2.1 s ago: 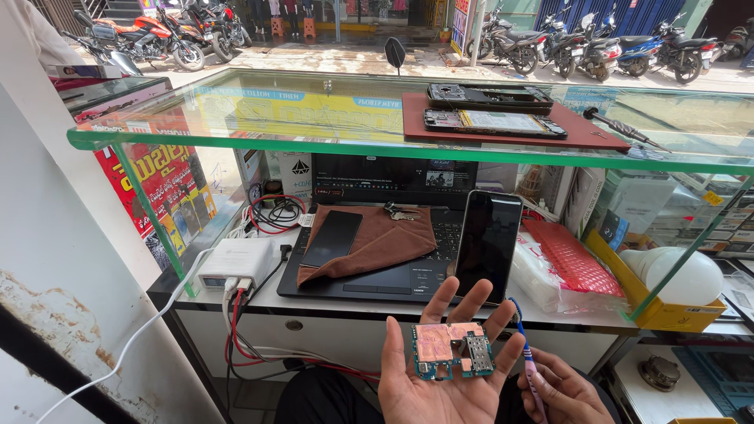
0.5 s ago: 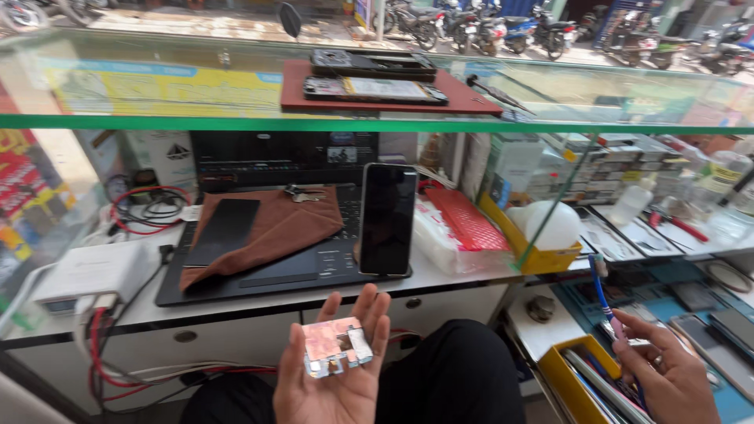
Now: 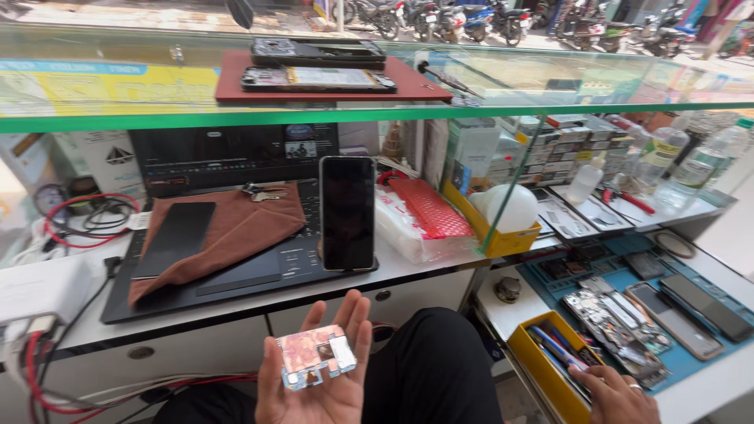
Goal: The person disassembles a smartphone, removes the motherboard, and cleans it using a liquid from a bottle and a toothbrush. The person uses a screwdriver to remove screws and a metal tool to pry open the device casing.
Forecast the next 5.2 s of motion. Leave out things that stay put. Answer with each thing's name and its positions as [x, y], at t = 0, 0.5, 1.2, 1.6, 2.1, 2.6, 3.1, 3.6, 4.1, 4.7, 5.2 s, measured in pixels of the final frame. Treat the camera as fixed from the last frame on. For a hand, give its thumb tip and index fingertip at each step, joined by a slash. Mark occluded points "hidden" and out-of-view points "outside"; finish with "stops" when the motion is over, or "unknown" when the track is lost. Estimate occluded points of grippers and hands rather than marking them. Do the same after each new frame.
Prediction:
phone motherboard: [316, 356] [357, 358] [394, 382] [390, 309] [381, 315] [379, 331] [384, 330] [386, 332] [367, 332] [371, 339] [370, 354]
blue toothbrush: [569, 357] hidden hidden hidden hidden hidden hidden hidden [557, 358] [560, 348] [454, 317]
left hand: [270, 336]/[324, 306] [353, 324]/[331, 288] [374, 406]/[452, 294] [365, 368]/[337, 244] [368, 354]/[308, 266] [369, 361]/[299, 269] [369, 366]/[294, 275] [370, 370]/[295, 275] [352, 361]/[278, 282] [361, 369]/[275, 291] [375, 378]/[268, 334]
right hand: [596, 389]/[578, 372] [533, 365]/[535, 326] [406, 343]/[400, 328] [431, 312]/[422, 312] [411, 331]/[405, 332] [431, 310]/[423, 289] [432, 315]/[421, 301] [431, 318]/[419, 302] [558, 359]/[566, 356] [570, 362]/[577, 359] [476, 335]/[464, 303]

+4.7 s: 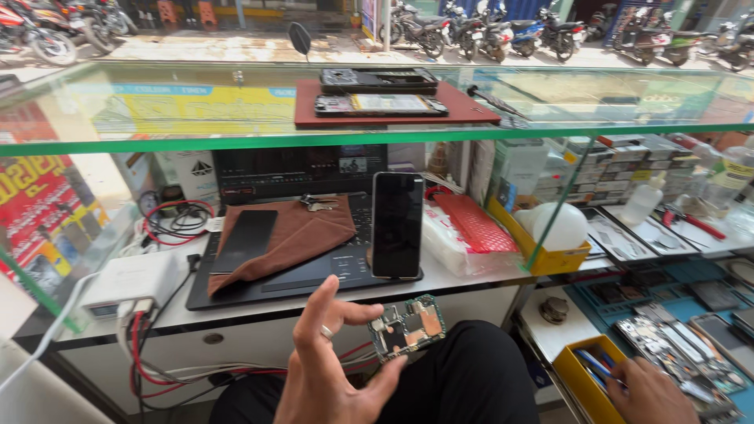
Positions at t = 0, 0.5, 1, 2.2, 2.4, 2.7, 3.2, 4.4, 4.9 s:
phone motherboard: [406, 327] [406, 343] [411, 362] [411, 358] [414, 363] [415, 350] [413, 352] [420, 361] [417, 360]
blue toothbrush: [601, 366] [484, 319] [430, 334] [433, 329] [427, 337] [445, 304] [438, 303] [486, 316] [458, 318]
left hand: [398, 356]/[328, 280] [410, 366]/[320, 319] [412, 391]/[338, 347] [345, 358]/[379, 363] [343, 380]/[353, 354] [371, 393]/[336, 342] [396, 382]/[338, 344] [328, 396]/[318, 360] [368, 405]/[330, 361]
right hand: [612, 381]/[620, 379] [505, 337]/[494, 305] [464, 340]/[447, 302] [452, 347]/[442, 311] [455, 337]/[446, 303] [460, 337]/[448, 306] [466, 334]/[450, 298] [488, 326]/[487, 292] [472, 343]/[463, 303]

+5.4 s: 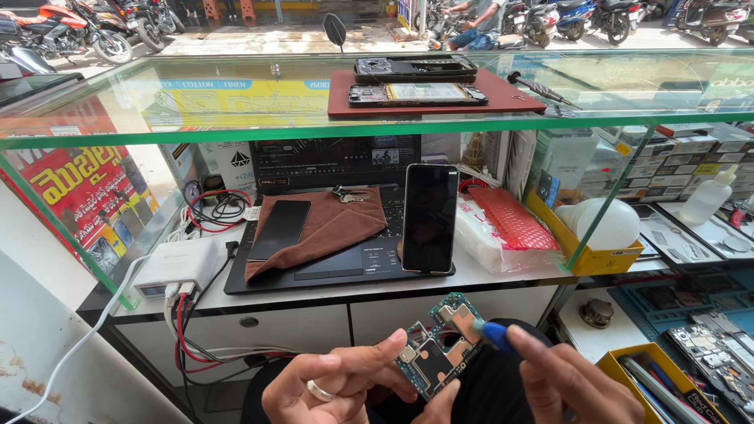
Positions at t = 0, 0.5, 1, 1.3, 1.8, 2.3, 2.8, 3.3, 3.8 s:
phone motherboard: [442, 345] [456, 348] [482, 355] [471, 357] [468, 357] [463, 354] [461, 337] [447, 292] [438, 275]
blue toothbrush: [507, 342] [570, 372] [580, 362] [549, 364] [545, 369] [551, 378] [552, 367] [524, 328] [513, 293]
left hand: [359, 390]/[339, 351] [449, 385]/[346, 344] [469, 382]/[369, 316] [470, 382]/[365, 320] [466, 378]/[358, 309] [447, 365]/[349, 281] [438, 355]/[346, 272] [436, 323]/[326, 236] [438, 303]/[320, 206]
right hand: [525, 373]/[525, 333] [535, 357]/[537, 335] [545, 360]/[537, 370] [524, 358]/[520, 381] [521, 363]/[516, 385] [518, 376]/[516, 391] [513, 364]/[516, 373] [490, 310]/[482, 317] [479, 291]/[471, 295]

